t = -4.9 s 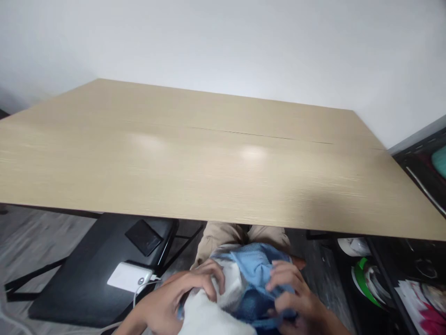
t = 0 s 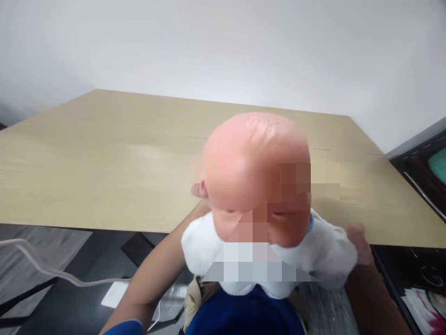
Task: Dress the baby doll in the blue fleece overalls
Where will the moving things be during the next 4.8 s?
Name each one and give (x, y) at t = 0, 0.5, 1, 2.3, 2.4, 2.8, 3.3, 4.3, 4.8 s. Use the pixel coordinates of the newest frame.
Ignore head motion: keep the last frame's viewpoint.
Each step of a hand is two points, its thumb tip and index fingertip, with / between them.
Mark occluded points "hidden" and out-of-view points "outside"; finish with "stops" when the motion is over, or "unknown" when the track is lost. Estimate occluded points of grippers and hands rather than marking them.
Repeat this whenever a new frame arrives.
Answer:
baby doll in white top: hidden (250, 187) (249, 169) (246, 154) (246, 154) (246, 156) (246, 156) (246, 154) (251, 153)

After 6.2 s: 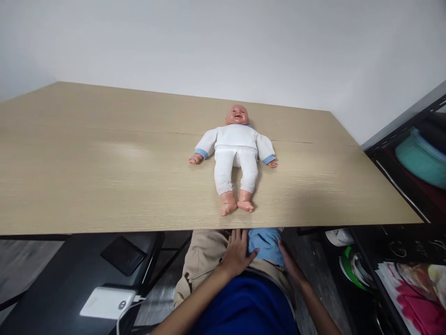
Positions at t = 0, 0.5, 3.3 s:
blue fleece elephant overalls: (265, 246) (265, 272) (229, 146)
left hand: (259, 247)/(252, 228) (247, 302)/(242, 286) (234, 140)/(236, 135)
right hand: (280, 239)/(278, 241) (279, 260)/(280, 261) (249, 165)/(243, 158)

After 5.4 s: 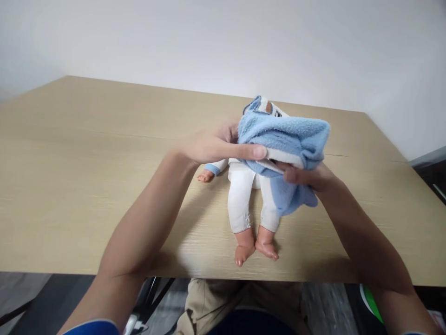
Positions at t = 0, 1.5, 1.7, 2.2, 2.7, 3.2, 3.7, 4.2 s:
blue fleece elephant overalls: (284, 149) (258, 215) (259, 211) (254, 237) (252, 238) (250, 213) (255, 215) (268, 224)
left hand: (276, 158)/(260, 157) (242, 220)/(239, 212) (244, 219)/(241, 211) (240, 246)/(234, 237) (237, 246)/(237, 237) (225, 217)/(226, 209) (231, 222)/(230, 203) (265, 226)/(253, 205)
right hand: (274, 172)/(276, 152) (260, 215)/(263, 206) (261, 209)/(264, 202) (255, 235)/(260, 229) (249, 239)/(252, 210) (252, 222)/(255, 209) (269, 219)/(266, 200) (278, 209)/(285, 199)

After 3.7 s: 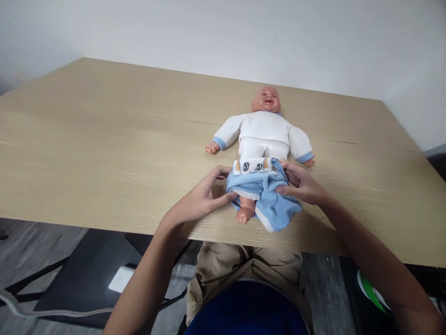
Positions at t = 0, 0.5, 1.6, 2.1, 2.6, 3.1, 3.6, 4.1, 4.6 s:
blue fleece elephant overalls: (261, 189) (273, 197) (278, 189) (276, 193) (275, 187) (275, 184) (277, 184) (280, 186) (276, 207)
left hand: (239, 192)/(238, 178) (271, 196)/(259, 180) (271, 184)/(272, 184) (273, 191)/(273, 188) (275, 188)/(283, 185) (260, 203)/(287, 188) (269, 198)/(276, 190) (277, 196)/(280, 188) (269, 207)/(280, 187)
right hand: (274, 193)/(272, 177) (284, 183)/(291, 177) (298, 178)/(292, 183) (299, 197)/(297, 195) (297, 187)/(286, 190) (292, 179)/(283, 180) (301, 189)/(278, 177) (289, 181)/(287, 176) (285, 219)/(288, 211)

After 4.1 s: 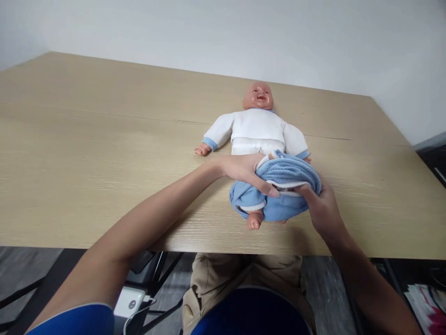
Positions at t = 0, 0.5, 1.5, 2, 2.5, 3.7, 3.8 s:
blue fleece elephant overalls: (277, 188) (274, 210) (273, 213) (272, 195) (268, 190) (255, 184) (254, 184)
left hand: (275, 200)/(278, 190) (267, 211)/(277, 189) (260, 216)/(270, 191) (263, 208)/(274, 183) (263, 203)/(257, 186) (233, 161)/(234, 162) (232, 160)/(233, 161)
right hand: (287, 182)/(284, 176) (283, 223)/(286, 213) (280, 224)/(277, 211) (283, 210)/(291, 194) (286, 202)/(287, 190) (276, 166)/(275, 166) (275, 166)/(275, 166)

